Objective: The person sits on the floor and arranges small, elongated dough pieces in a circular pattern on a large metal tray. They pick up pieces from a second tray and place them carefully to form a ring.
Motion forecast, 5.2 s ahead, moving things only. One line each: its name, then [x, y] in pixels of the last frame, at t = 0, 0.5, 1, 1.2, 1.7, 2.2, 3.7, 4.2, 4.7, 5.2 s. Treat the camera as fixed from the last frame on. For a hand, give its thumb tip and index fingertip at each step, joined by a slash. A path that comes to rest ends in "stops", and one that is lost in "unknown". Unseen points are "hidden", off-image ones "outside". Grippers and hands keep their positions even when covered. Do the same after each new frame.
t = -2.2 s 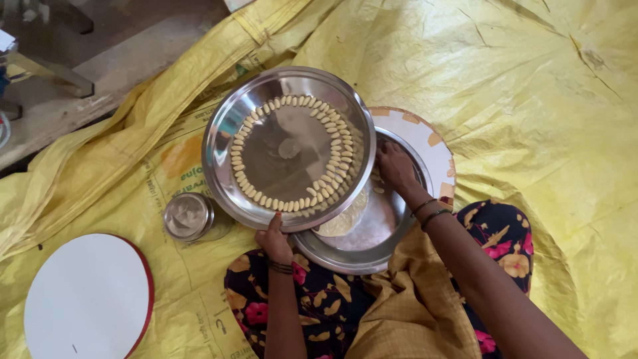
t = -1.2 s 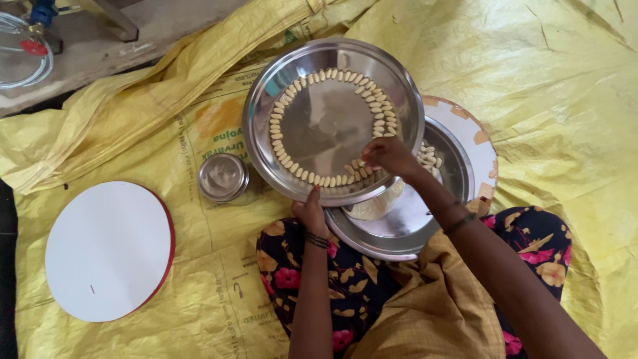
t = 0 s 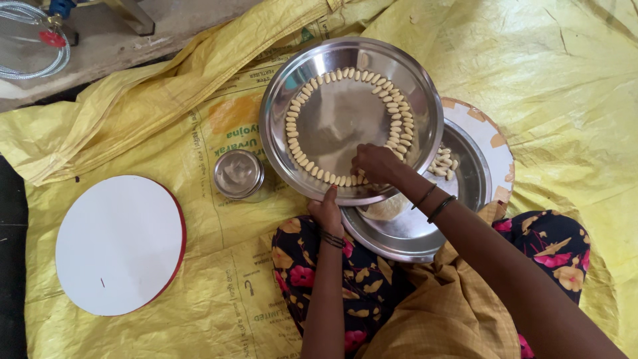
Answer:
small elongated dough piece: hidden hidden hidden hidden hidden hidden [471, 136] [358, 162] hidden hidden
right hand: [369, 172]/[356, 175] [356, 169]/[356, 171] [362, 168]/[359, 170] [360, 168]/[356, 170] [369, 165]/[358, 165] [371, 166]/[363, 165] [466, 138]/[472, 134] [359, 168]/[357, 159] [349, 171]/[356, 167] [350, 173]/[356, 168]

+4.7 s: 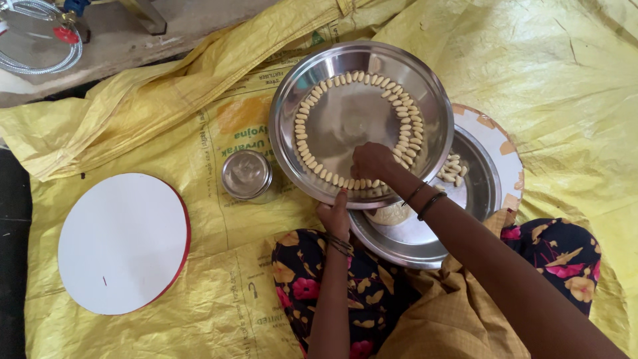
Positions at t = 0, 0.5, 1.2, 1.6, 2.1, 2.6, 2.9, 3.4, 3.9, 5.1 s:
right hand: [356, 173]/[363, 169] [357, 175]/[364, 170] [369, 166]/[364, 169] [373, 173]/[365, 175] [375, 179]/[369, 180] [375, 183]/[383, 176] [377, 182]/[382, 177] [368, 174]/[362, 174] [383, 154]/[377, 148] [436, 157]/[436, 143]

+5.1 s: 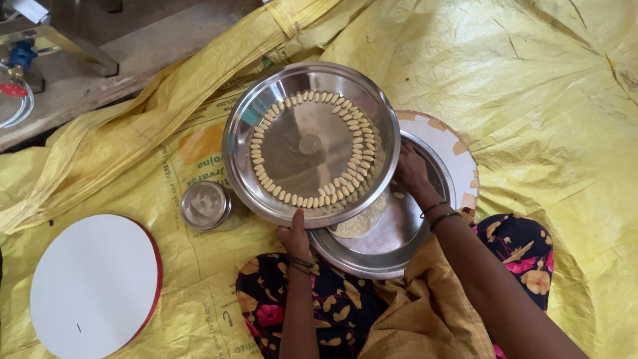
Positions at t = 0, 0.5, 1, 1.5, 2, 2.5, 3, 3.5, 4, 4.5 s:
small elongated dough piece: hidden [420, 148] [340, 173] [333, 179] [326, 185] [319, 191] stops
right hand: [390, 166]/[388, 153] [422, 152]/[423, 142] [342, 170]/[337, 167] [313, 190]/[315, 188] [313, 191]/[316, 190] [317, 186]/[316, 187] [319, 185]/[315, 189] [324, 167]/[323, 165] [420, 151]/[417, 148] [400, 164]/[402, 153]

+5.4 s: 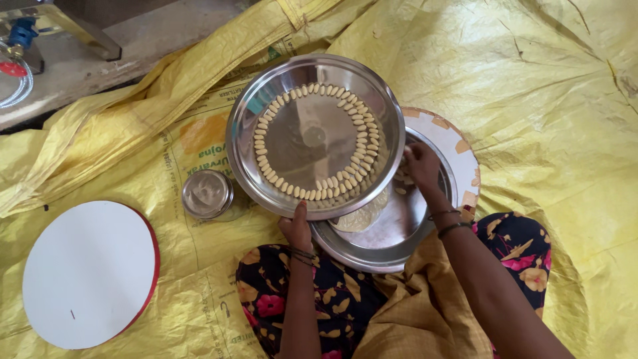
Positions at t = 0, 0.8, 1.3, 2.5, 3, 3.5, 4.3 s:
small elongated dough piece: [408, 150] [311, 179] [310, 183] stops
right hand: [405, 149]/[409, 147] [311, 179]/[311, 177] [312, 178]/[311, 179] [314, 178]/[313, 178] [432, 128]/[429, 124] [396, 169]/[396, 149] [379, 149]/[376, 142]

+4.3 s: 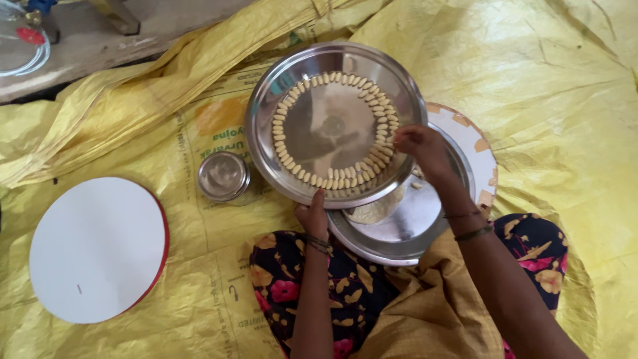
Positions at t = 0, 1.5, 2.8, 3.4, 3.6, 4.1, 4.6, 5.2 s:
small elongated dough piece: [396, 143] [327, 170] stops
small elongated dough piece: hidden hidden hidden [442, 145] [440, 140] [332, 162] [327, 167] [322, 172]
right hand: [400, 142]/[398, 135] [329, 166]/[328, 166] [417, 172]/[420, 160] [449, 150]/[447, 141] [446, 142]/[440, 133] [338, 162]/[334, 158] [321, 168]/[320, 167] [323, 167]/[321, 167]

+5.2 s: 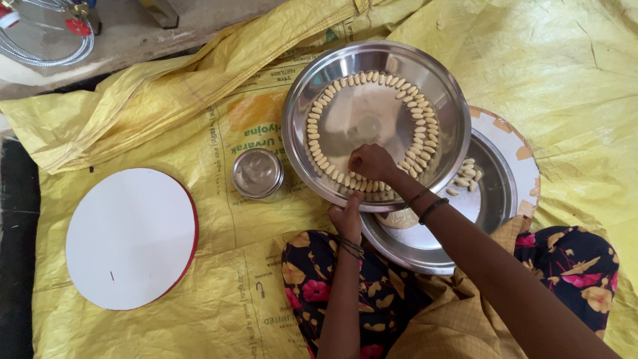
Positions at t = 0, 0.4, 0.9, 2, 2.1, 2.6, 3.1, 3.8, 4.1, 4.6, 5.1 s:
small elongated dough piece: hidden hidden hidden [462, 166] [475, 156] [403, 152] [345, 168] stops
right hand: [355, 168]/[353, 168] [360, 169]/[357, 168] [395, 131]/[393, 124] [460, 172]/[462, 165] [477, 161]/[479, 155] [412, 151]/[406, 147] [349, 165]/[347, 163] [352, 166]/[349, 167] [353, 167]/[351, 167] [443, 118]/[440, 111] [475, 173]/[471, 163]

